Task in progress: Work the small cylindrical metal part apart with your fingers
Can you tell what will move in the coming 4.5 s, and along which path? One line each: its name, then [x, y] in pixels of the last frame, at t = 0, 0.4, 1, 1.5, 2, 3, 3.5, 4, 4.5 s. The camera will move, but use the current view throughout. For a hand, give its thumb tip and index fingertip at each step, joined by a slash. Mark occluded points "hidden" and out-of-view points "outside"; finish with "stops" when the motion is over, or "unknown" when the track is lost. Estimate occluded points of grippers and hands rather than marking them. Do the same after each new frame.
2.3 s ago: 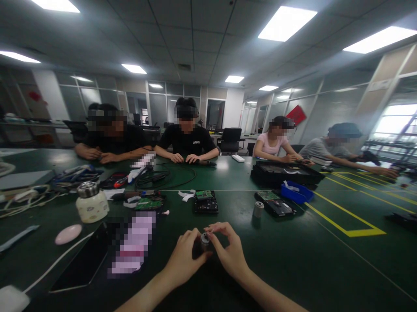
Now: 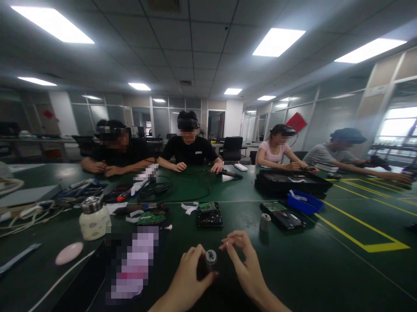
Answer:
left hand: [214, 272]/[208, 264] [213, 272]/[208, 260] [214, 273]/[208, 263] [212, 272]/[209, 260] [213, 273]/[208, 263] [214, 273]/[208, 261] [210, 273]/[208, 253] [213, 272]/[208, 257] [214, 272]/[207, 261]
right hand: [226, 243]/[225, 239] [214, 244]/[215, 244] [223, 241]/[224, 245] [213, 249]/[214, 254] [213, 248]/[217, 245] [221, 245]/[222, 252] [212, 255]/[211, 261] [212, 252]/[211, 254] [213, 250]/[215, 239]

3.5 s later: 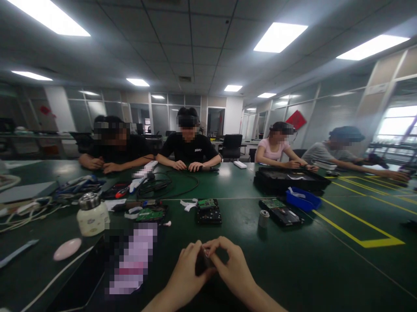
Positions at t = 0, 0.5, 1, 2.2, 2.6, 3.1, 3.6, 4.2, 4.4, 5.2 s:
left hand: [209, 268]/[206, 249] [211, 267]/[207, 253] [212, 267]/[205, 257] [211, 268]/[206, 255] [212, 267]/[206, 256] [211, 267]/[205, 256] [213, 268]/[205, 259] [211, 268]/[205, 259] [212, 267]/[205, 258] [213, 268]/[205, 256]
right hand: [211, 251]/[209, 256] [211, 248]/[209, 250] [211, 246]/[213, 236] [212, 249]/[210, 251] [211, 249]/[209, 251] [209, 249]/[211, 242] [222, 243]/[223, 239] [213, 244]/[212, 247] [214, 247]/[208, 247] [219, 241]/[213, 236]

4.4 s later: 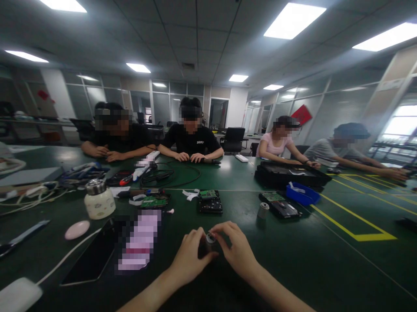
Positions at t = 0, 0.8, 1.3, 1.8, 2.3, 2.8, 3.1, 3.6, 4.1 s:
right hand: [217, 234]/[211, 234] [221, 229]/[216, 224] [219, 224]/[223, 220] [226, 229]/[227, 224] [214, 232]/[215, 233] [219, 229]/[220, 221] [216, 228]/[217, 226] [225, 228]/[226, 225] [212, 235]/[211, 236]

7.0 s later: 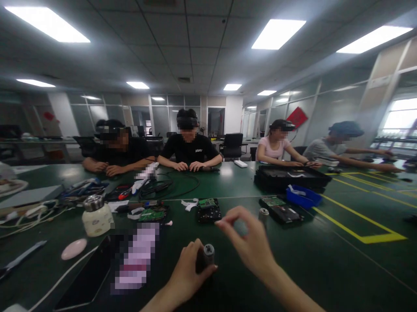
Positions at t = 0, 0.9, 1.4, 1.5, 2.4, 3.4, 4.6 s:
right hand: [214, 225]/[214, 219] [225, 245]/[221, 234] [215, 252]/[210, 249] [213, 251]/[207, 249] [211, 252]/[210, 243] [225, 235]/[226, 237] [217, 250]/[212, 240]

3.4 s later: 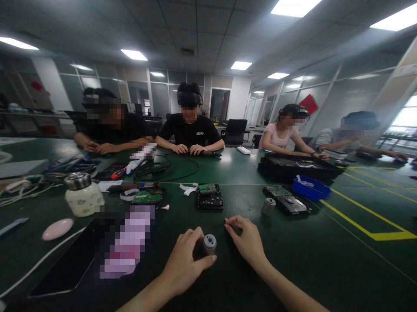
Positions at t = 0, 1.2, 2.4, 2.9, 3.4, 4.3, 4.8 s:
left hand: [211, 255]/[206, 248] [211, 255]/[204, 248] [192, 228]/[193, 225] [200, 231]/[206, 224] [208, 236]/[213, 232] [207, 235]/[214, 231] [189, 225]/[191, 223]
right hand: [227, 222]/[228, 225] [220, 239]/[214, 229] [206, 255]/[202, 240] [206, 256]/[204, 241] [206, 257]/[204, 243] [207, 256]/[205, 245] [205, 255]/[204, 238]

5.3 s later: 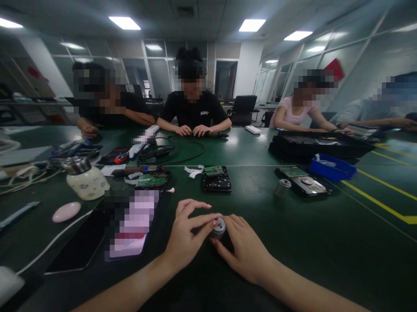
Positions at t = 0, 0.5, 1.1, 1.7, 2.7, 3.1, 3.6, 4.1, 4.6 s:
left hand: [213, 219]/[220, 214] [215, 220]/[223, 216] [213, 221]/[222, 214] [217, 223]/[225, 218] [212, 221]/[222, 215] [210, 219]/[220, 220] [214, 224]/[226, 218] [202, 212]/[206, 210] [203, 210]/[206, 208]

